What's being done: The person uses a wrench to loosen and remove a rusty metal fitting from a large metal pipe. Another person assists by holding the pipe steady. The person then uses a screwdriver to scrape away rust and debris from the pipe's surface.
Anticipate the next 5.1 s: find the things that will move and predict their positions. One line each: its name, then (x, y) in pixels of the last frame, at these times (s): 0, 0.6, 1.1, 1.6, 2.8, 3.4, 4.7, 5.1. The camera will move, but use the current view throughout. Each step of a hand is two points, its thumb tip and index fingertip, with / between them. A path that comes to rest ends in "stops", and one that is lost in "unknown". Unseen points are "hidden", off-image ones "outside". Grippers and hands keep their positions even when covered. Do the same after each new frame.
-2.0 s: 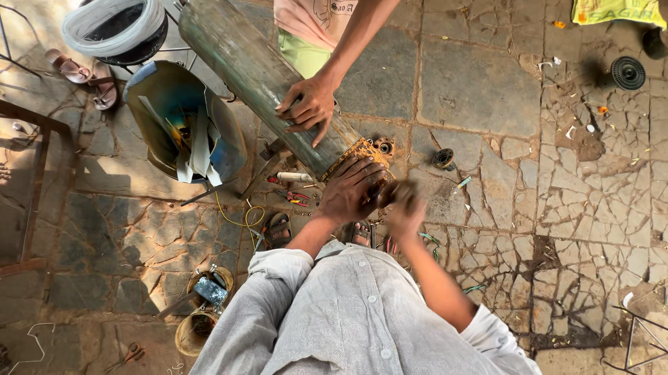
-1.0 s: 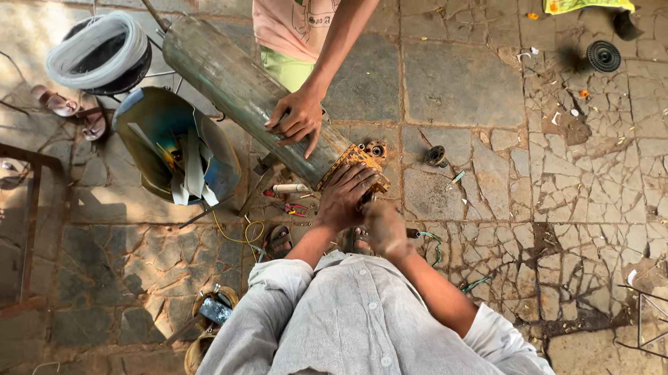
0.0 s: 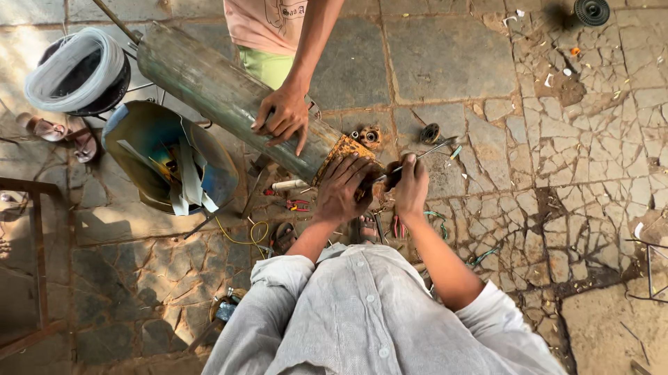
large metal pipe with rusty end fitting: (256, 109) (261, 118) (261, 117) (260, 117) (245, 116) (247, 110) (261, 125) (265, 119)
steel wrench: (413, 160) (397, 193) (397, 188) (397, 194) (381, 169) (388, 159) (391, 169) (397, 168)
left hand: (368, 197)/(371, 169) (370, 193)/(371, 168) (369, 198)/(371, 172) (370, 192)/(368, 164) (356, 199)/(354, 172) (359, 181)/(359, 157) (368, 190)/(368, 168) (368, 187)/(371, 165)
right hand: (398, 180)/(392, 183) (392, 187)/(388, 185) (396, 190)/(404, 176) (403, 182)/(395, 190) (398, 149)/(388, 165) (383, 178)/(384, 172) (408, 154)/(395, 168) (390, 170)/(387, 166)

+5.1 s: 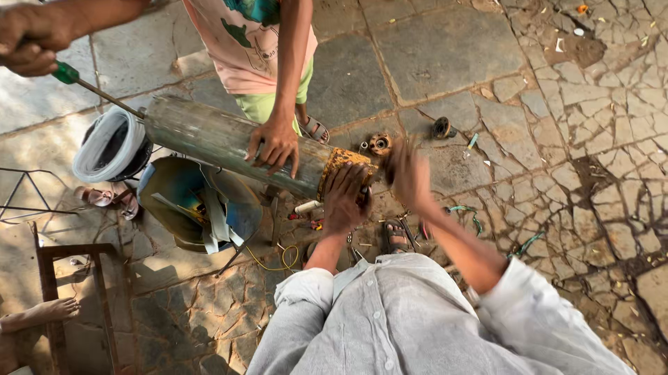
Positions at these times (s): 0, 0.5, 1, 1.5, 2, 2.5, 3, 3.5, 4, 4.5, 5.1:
large metal pipe with rusty end fitting: (256, 149) (257, 149) (257, 151) (257, 158) (255, 142) (256, 153) (267, 139) (247, 150) (256, 151) (254, 142) (253, 158)
steel wrench: (392, 165) (392, 155) (386, 166) (378, 214) (387, 144) (383, 208) (392, 185) (380, 207) (383, 198) (392, 121) (385, 221)
left hand: (367, 190)/(364, 168) (368, 190)/(364, 170) (371, 187)/(366, 165) (374, 184)/(368, 161) (377, 191)/(367, 162) (377, 182)/(370, 158) (381, 176)/(375, 153) (372, 172)/(365, 146) (376, 172)/(367, 144) (380, 166)/(367, 141) (377, 174)/(367, 147)
right hand: (385, 168)/(382, 165) (389, 156)/(390, 158) (390, 146)/(385, 159) (373, 240)/(370, 230) (408, 93)/(396, 118) (368, 249)/(379, 252) (392, 170)/(388, 170) (379, 237)/(380, 235) (382, 235)/(377, 231) (409, 27)/(408, 60) (376, 249)/(375, 242)

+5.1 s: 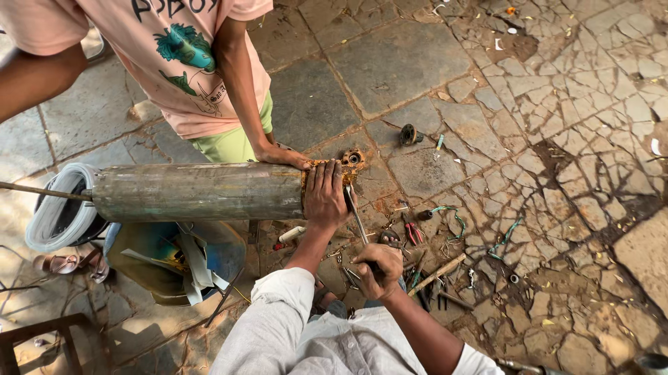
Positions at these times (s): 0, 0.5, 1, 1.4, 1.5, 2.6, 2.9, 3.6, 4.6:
large metal pipe with rusty end fitting: (221, 192) (202, 166) (201, 171) (212, 173) (210, 174) (203, 224) (198, 214) (223, 218) (224, 221)
steel wrench: (361, 229) (346, 186) hidden hidden hidden hidden hidden (404, 136) (370, 223)
left hand: (348, 186)/(334, 162) (343, 171)/(331, 150) (347, 175)/(330, 153) (349, 181)/(337, 159) (350, 184)/(338, 161) (347, 189)/(326, 165) (346, 184)/(324, 158) (357, 192)/(337, 170) (367, 208)/(331, 173)
right hand: (357, 259)/(356, 253) (357, 229)/(370, 214) unknown

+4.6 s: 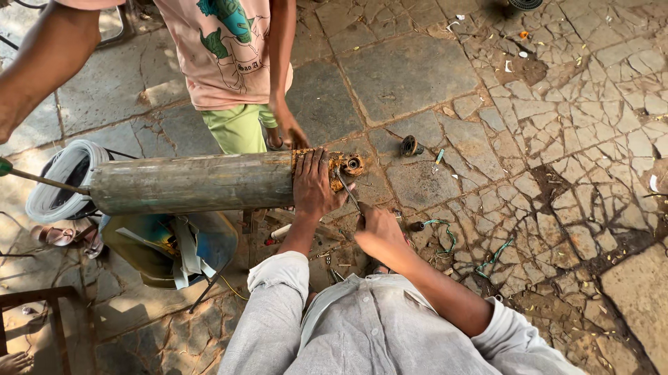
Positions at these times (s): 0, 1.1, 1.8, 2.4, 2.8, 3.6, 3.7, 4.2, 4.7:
large metal pipe with rusty end fitting: (217, 182) (218, 182) (207, 162) (205, 190) (209, 177) (213, 159) (217, 157) (208, 209) (199, 185)
steel wrench: (353, 198) (352, 212) (347, 219) (341, 228) (350, 209) (356, 189) (363, 189) (357, 142) (344, 189)
left hand: (353, 185)/(322, 149) (339, 175)/(326, 152) (342, 178)/(331, 152) (343, 189)/(328, 162) (339, 172)/(324, 148) (340, 150)/(327, 131) (341, 149)/(326, 129) (350, 179)/(325, 153) (337, 163)/(316, 141)
right hand: (365, 226)/(365, 219) (352, 232)/(353, 217) (367, 133)/(381, 118) (333, 282)/(332, 267) (372, 256)/(363, 257) (372, 224)/(374, 221) (384, 216)/(381, 213) (367, 50)/(355, 89) (368, 228)/(364, 238)

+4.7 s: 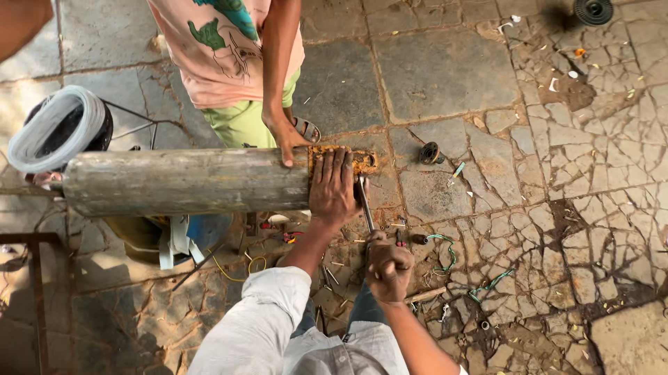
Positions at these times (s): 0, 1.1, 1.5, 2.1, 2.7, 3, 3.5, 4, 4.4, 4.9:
large metal pipe with rusty end fitting: (217, 180) (220, 103) outside (285, 289) (323, 180) (206, 161) outside (47, 340) (140, 275) (145, 237)
steel wrench: (368, 217) (362, 172) (355, 151) (361, 251) (389, 252) (370, 253) (354, 220) (338, 216) (352, 229) (356, 211)
left hand: (363, 181)/(345, 153) (374, 165)/(352, 132) (350, 190)/(332, 165) (350, 199)/(336, 171) (371, 199)/(343, 165) (370, 206)/(349, 163) (357, 225)/(331, 176) (319, 235)/(338, 231) (331, 190)/(346, 181) (321, 173)/(335, 163)
right hand: (389, 267)/(380, 271) (363, 157)/(371, 177) (371, 72)/(375, 108) (354, 307)/(359, 305) (429, 356)/(441, 322) (388, 344)/(412, 322) (392, 159)/(397, 157) (345, 168)/(337, 173) (340, 179)/(341, 183) (394, 160)/(381, 182)

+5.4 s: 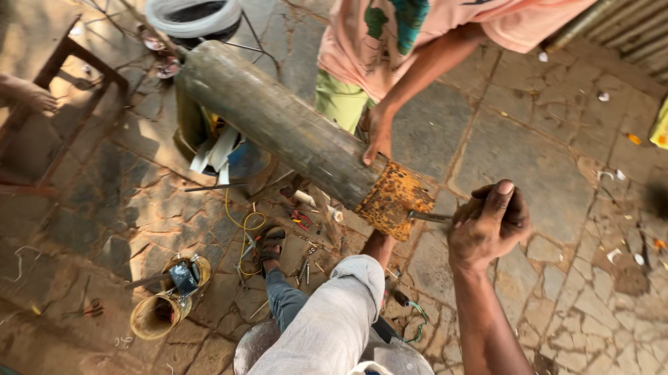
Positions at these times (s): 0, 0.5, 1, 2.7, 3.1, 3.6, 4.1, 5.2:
large metal pipe with rusty end fitting: (303, 138) (282, 162) (306, 228) (306, 228) (306, 228) (302, 128) (291, 106) (308, 129)
steel wrench: (440, 218) (425, 208) (404, 260) (470, 183) (451, 234) (420, 301) (403, 303) (432, 303)
left hand: (390, 179)/(403, 182) (354, 214)/(362, 217) (279, 250)/(270, 258) (151, 301)/(175, 293) (305, 254)/(315, 259) (305, 226)/(340, 243) (327, 236)/(355, 247) (302, 247)/(303, 242)
right hand: (510, 189)/(481, 202) (487, 157)/(468, 170) (457, 229)/(444, 232) (520, 168)/(509, 174) (502, 240)/(491, 243) (379, 270)/(396, 262) (328, 280)/(368, 247) (455, 284)/(443, 292)

